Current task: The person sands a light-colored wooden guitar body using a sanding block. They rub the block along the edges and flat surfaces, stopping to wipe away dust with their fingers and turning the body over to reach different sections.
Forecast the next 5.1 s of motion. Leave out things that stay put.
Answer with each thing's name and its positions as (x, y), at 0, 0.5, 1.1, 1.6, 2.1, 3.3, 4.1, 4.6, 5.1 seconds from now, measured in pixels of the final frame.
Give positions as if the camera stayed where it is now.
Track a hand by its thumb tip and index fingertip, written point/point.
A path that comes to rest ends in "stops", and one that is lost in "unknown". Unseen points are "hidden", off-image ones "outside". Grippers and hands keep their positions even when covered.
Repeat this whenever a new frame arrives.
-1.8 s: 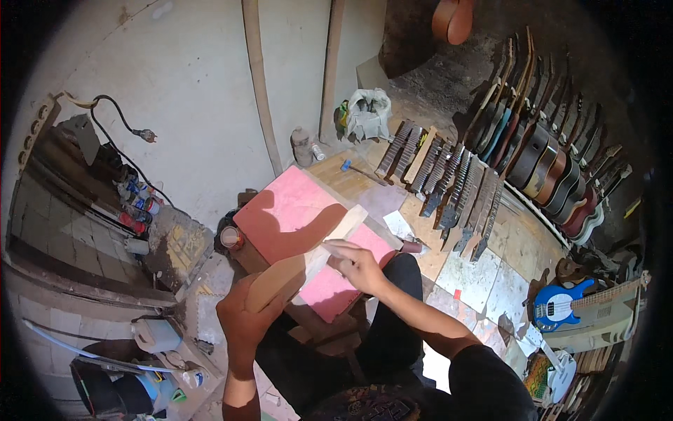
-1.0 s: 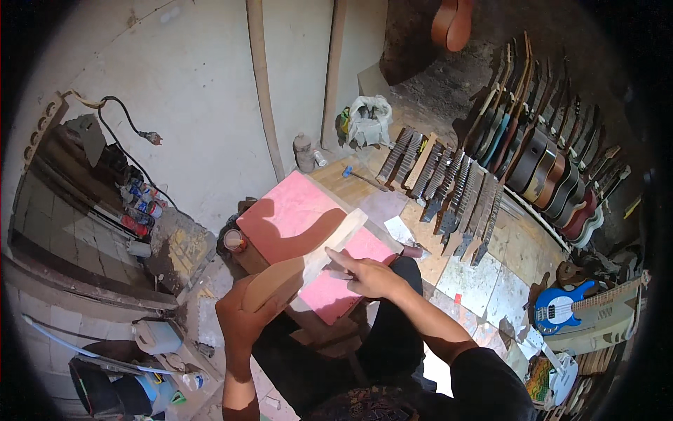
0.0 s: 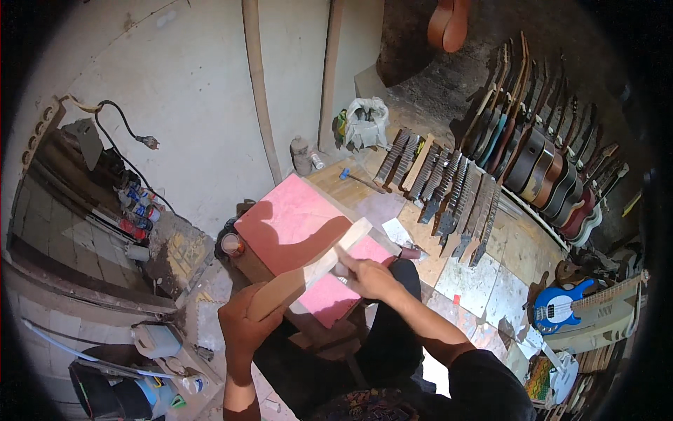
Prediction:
sandpaper sheet: (340, 268) (335, 275) (358, 257) (360, 260) (350, 265) (328, 250) (320, 256) (329, 245) (343, 228)
right hand: (350, 283)/(336, 245) (348, 284)/(333, 249) (368, 272)/(356, 234) (365, 272)/(360, 232) (358, 282)/(348, 243) (328, 273)/(323, 245) (323, 278)/(320, 248) (332, 263)/(329, 235) (345, 248)/(344, 221)

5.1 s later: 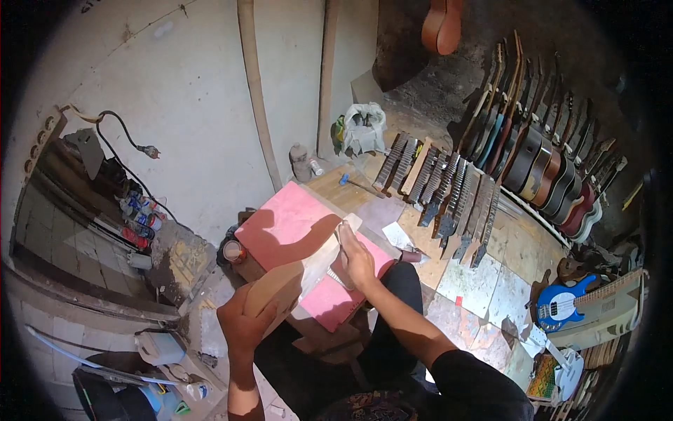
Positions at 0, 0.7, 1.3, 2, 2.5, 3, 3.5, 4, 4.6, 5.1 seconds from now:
sandpaper sheet: (342, 234) (346, 228) (324, 247) (363, 232) (328, 278) (344, 259) (345, 256) (347, 252) (332, 269) (321, 288)
right hand: (344, 253)/(342, 226) (351, 245)/(345, 222) (327, 268)/(319, 245) (363, 245)/(367, 219) (334, 292)/(326, 252) (353, 269)/(349, 229) (352, 268)/(350, 228) (354, 267)/(353, 229) (339, 287)/(333, 246) (333, 300)/(321, 254)

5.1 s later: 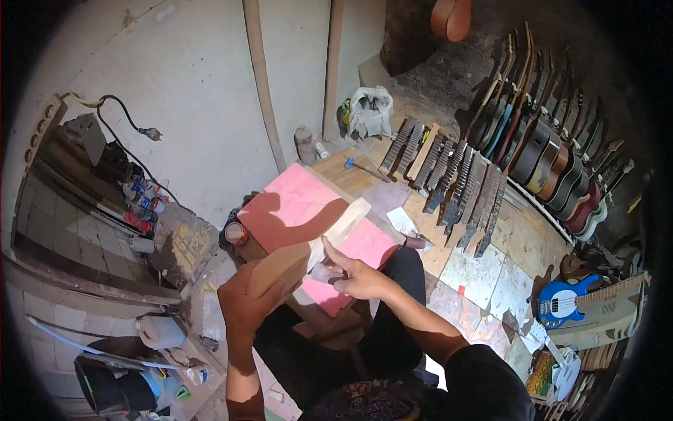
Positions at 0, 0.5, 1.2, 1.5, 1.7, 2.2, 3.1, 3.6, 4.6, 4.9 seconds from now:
light wooden guitar body: (307, 255) (309, 257) (311, 260) (309, 261) (307, 263) (309, 262) (309, 282) stops
sandpaper sheet: (324, 272) (353, 240) (360, 242) (387, 221) (370, 220) (367, 221) (357, 251) (334, 279) (331, 283) (337, 269)
left hand: (279, 286)/(263, 264) (281, 290)/(264, 268) (277, 297)/(263, 273) (268, 300)/(256, 277) (267, 299)/(255, 276) (278, 299)/(264, 278) (303, 322)/(292, 294) (303, 324)/(294, 297) (302, 319)/(291, 293) (303, 320)/(290, 291)
right hand: (336, 284)/(324, 236) (359, 256)/(350, 216) (367, 259)/(358, 219) (386, 235)/(385, 216) (375, 240)/(367, 219) (374, 241)/(365, 221) (366, 273)/(341, 260) (355, 284)/(327, 273) (357, 289)/(325, 273) (352, 285)/(333, 266)

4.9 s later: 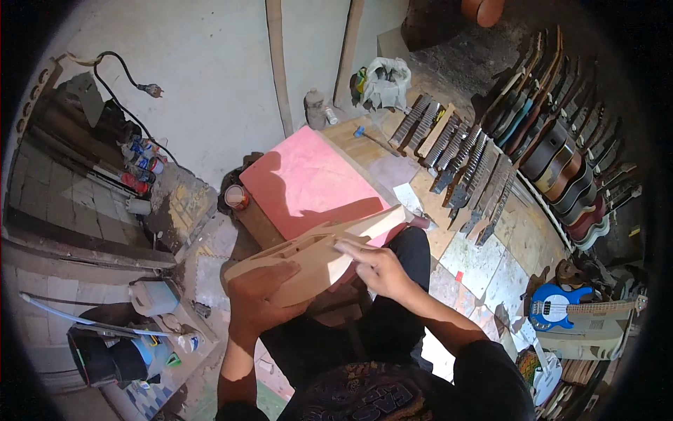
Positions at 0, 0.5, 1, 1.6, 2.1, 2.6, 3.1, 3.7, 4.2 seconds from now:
light wooden guitar body: (313, 257) (318, 252) (327, 240) (313, 235) (339, 198) (324, 198) (307, 193) (302, 204) (320, 200)
sandpaper sheet: (345, 244) (398, 204) (356, 231) (389, 198) (432, 117) (369, 118) (254, 171) (304, 127) (357, 113)
left hand: (306, 299)/(295, 266) (301, 288)/(289, 258) (299, 273)/(283, 246) (275, 274)/(257, 248) (269, 261)/(246, 247) (301, 251)/(279, 241) (312, 234)/(273, 221) (320, 256)/(279, 233) (340, 243)/(312, 213)
right hand: (360, 263)/(341, 241) (399, 221)/(393, 201) (370, 240)/(361, 220) (387, 198)/(386, 202) (419, 125)/(414, 120) (340, 148)/(349, 123) (243, 212)/(246, 170) (293, 164)/(299, 134) (345, 139)/(348, 122)

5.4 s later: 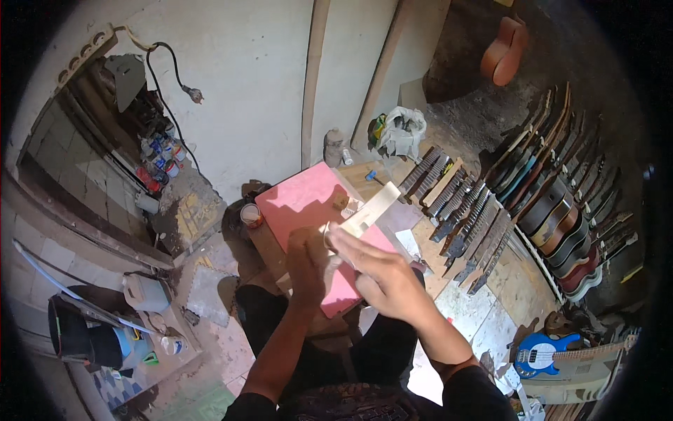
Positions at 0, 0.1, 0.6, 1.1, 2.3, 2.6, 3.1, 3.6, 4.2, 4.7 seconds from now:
light wooden guitar body: (336, 234) (342, 231) (341, 238) (345, 241) (346, 247) (351, 243) (355, 251) (345, 257) stops
sandpaper sheet: hidden hidden hidden hidden hidden hidden (353, 298) (369, 316) (366, 312) (363, 308)
small sanding block: (331, 232) (333, 234) (360, 217) (354, 224) (353, 233) (373, 215) (379, 226) (403, 242) (390, 240) (385, 245)
left hand: (340, 252)/(310, 229) (335, 250)/(308, 232) (334, 255)/(310, 239) (348, 250)/(325, 239) (347, 254)/(325, 244) (348, 258)/(329, 248) (355, 276)/(336, 264) (376, 299)/(348, 278) stops
right hand: (368, 274)/(333, 238) (361, 275)/(335, 237) (376, 249)/(363, 225) (367, 252)/(356, 231) (372, 256)/(356, 236) (389, 239)/(377, 217) (380, 235)/(381, 227) (396, 244)/(394, 242) (383, 241)/(391, 245) (379, 246)/(386, 249)

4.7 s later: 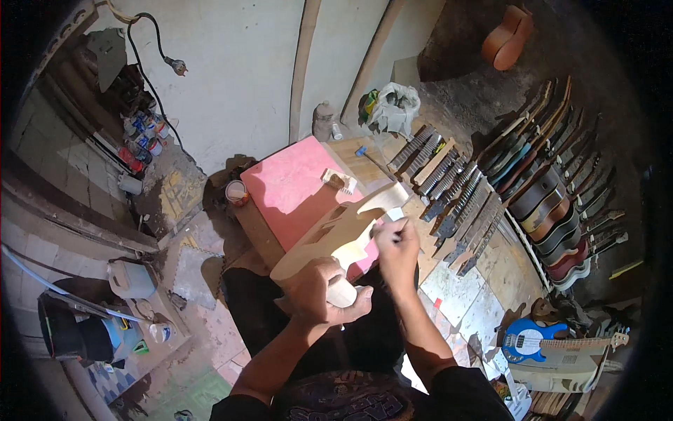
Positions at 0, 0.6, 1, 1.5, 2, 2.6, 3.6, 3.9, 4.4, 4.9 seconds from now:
small sanding block: (379, 227) (364, 243) (373, 236) (371, 241) (376, 236) (374, 238) (378, 231) (382, 225) (377, 229) (403, 215)
right hand: (372, 228)/(379, 231) (365, 236)/(373, 239) (372, 232)/(379, 238) (370, 238)/(379, 243) (372, 234)/(380, 239) (372, 234)/(380, 240) (373, 230)/(379, 233) (378, 222)/(386, 228) (373, 229)/(379, 235) (399, 212)/(404, 217)

